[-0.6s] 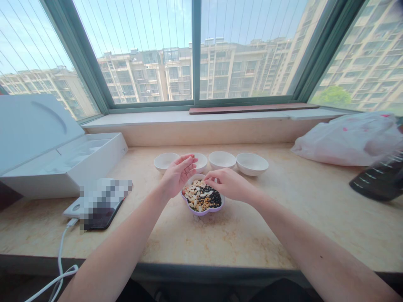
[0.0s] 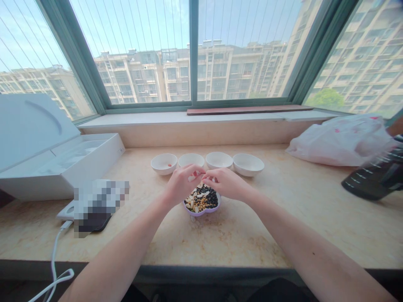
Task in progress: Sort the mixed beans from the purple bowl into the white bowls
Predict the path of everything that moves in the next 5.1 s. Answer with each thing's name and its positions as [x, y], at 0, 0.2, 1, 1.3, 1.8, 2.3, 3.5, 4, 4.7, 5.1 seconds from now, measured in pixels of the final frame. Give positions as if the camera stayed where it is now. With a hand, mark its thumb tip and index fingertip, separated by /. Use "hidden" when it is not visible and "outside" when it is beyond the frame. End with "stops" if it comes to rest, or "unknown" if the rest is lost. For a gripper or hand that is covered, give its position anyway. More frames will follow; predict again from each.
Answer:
reddish peanut: [202, 171] [202, 171] [160, 160] hidden hidden hidden hidden hidden hidden hidden
black bean: hidden hidden hidden hidden hidden [205, 189] [213, 162] [202, 173] [201, 157] [189, 158]
left hand: [201, 176]/[205, 176] [202, 176]/[206, 177] [160, 163]/[163, 163] [159, 162]/[161, 158] [178, 165]/[182, 162] [182, 167]/[186, 165] [183, 168]/[187, 165] [182, 168]/[187, 165] [187, 178]/[189, 183] [188, 184]/[190, 188]
right hand: [205, 181]/[204, 186] [205, 181]/[203, 186] [205, 182]/[203, 184] [211, 188]/[207, 190] [214, 196]/[210, 200] [209, 190]/[205, 193] [212, 163]/[209, 163] [203, 177]/[200, 177] [200, 158]/[198, 159] [192, 162]/[188, 162]

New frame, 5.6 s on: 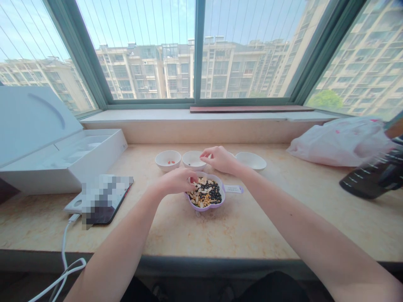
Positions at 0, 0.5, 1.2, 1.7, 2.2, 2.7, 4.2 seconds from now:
reddish peanut: hidden hidden hidden [201, 165] [197, 162] [198, 157] [169, 157]
left hand: [192, 188]/[196, 189] [195, 194]/[200, 197] [201, 179]/[205, 183] [204, 167]/[199, 170] [196, 167]/[194, 163] [200, 161]/[198, 163] [169, 158]/[170, 157]
right hand: [202, 159]/[200, 161] [218, 168]/[216, 170] [214, 172]/[213, 175] stops

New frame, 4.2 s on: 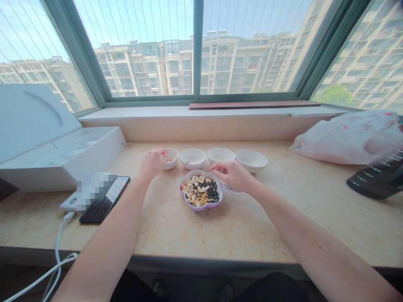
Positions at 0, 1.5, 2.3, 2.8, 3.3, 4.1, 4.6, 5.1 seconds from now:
pale flat bean: hidden [202, 184] [224, 152] [218, 159] [223, 154] hidden hidden hidden
left hand: [166, 156]/[167, 155] [191, 167]/[193, 168] [191, 170]/[193, 173] [193, 174]/[194, 177] [195, 178]/[198, 180] [195, 185]/[198, 188] [198, 193]/[199, 195] [202, 177]/[202, 179]
right hand: [212, 172]/[210, 175] [202, 185]/[203, 188] [222, 149]/[222, 161] [216, 159]/[218, 161] [224, 155]/[222, 157] [223, 159]/[219, 159] [212, 171]/[208, 173] [209, 174]/[206, 177]

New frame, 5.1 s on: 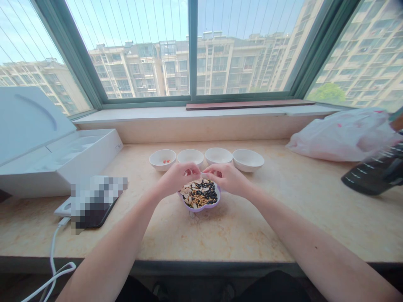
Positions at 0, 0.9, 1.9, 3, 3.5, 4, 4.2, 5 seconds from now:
reddish peanut: [199, 173] [165, 143] [181, 157] hidden hidden hidden hidden hidden
small yellow bean: hidden hidden hidden hidden hidden hidden [199, 197] [208, 164]
left hand: [199, 178]/[199, 180] [166, 141]/[166, 144] [180, 158]/[182, 159] [181, 171]/[183, 171] [192, 181]/[193, 184] [193, 183]/[194, 187] [193, 183]/[194, 186] [193, 180]/[193, 183]
right hand: [206, 175]/[203, 178] [205, 177]/[202, 179] [205, 176]/[202, 179] [205, 177]/[202, 179] [203, 199]/[200, 202] [202, 200]/[202, 206] [201, 197]/[201, 202] [208, 166]/[206, 167]

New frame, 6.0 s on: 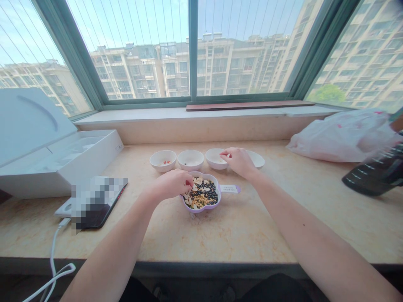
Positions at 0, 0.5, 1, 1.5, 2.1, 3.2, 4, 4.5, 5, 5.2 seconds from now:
tan peanut: hidden hidden hidden [191, 160] [178, 154] [164, 154] hidden hidden hidden hidden
black bean: hidden hidden hidden hidden hidden hidden hidden [209, 195] [209, 168] [217, 159]
left hand: [187, 189]/[188, 195] [186, 190]/[187, 196] [196, 192]/[191, 197] [191, 164]/[192, 168] [177, 156]/[171, 164] [164, 155]/[167, 155] [173, 161]/[176, 157] [189, 172]/[192, 174] [189, 172]/[191, 175] [191, 176]/[193, 180]
right hand: [222, 156]/[219, 158] [221, 156]/[220, 158] [212, 167]/[211, 170] [210, 170]/[209, 173] [209, 171]/[208, 175] [209, 172]/[208, 176] [208, 189]/[209, 191] [212, 195]/[211, 200] [206, 170]/[207, 180] [215, 156]/[213, 166]

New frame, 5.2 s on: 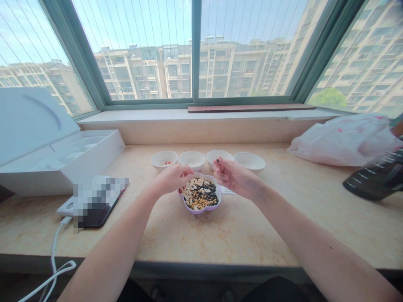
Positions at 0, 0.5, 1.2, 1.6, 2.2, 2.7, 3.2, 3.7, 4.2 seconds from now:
black bean: [218, 160] [213, 162] [190, 158] [188, 165] [188, 165] [188, 165] hidden hidden hidden
pinkish peanut: hidden hidden hidden hidden hidden hidden [196, 165] [191, 158] [199, 170]
left hand: [192, 177]/[194, 181] [195, 181]/[197, 185] [192, 191]/[197, 191] [191, 193]/[196, 192] [187, 197]/[182, 199] [188, 195]/[183, 200] [199, 169]/[197, 173] [194, 159]/[191, 167] [200, 171]/[198, 175]
right hand: [216, 157]/[214, 167] [214, 161]/[213, 167] [194, 159]/[190, 162] [197, 157]/[196, 159] [208, 176]/[206, 178] [207, 178]/[205, 181] stops

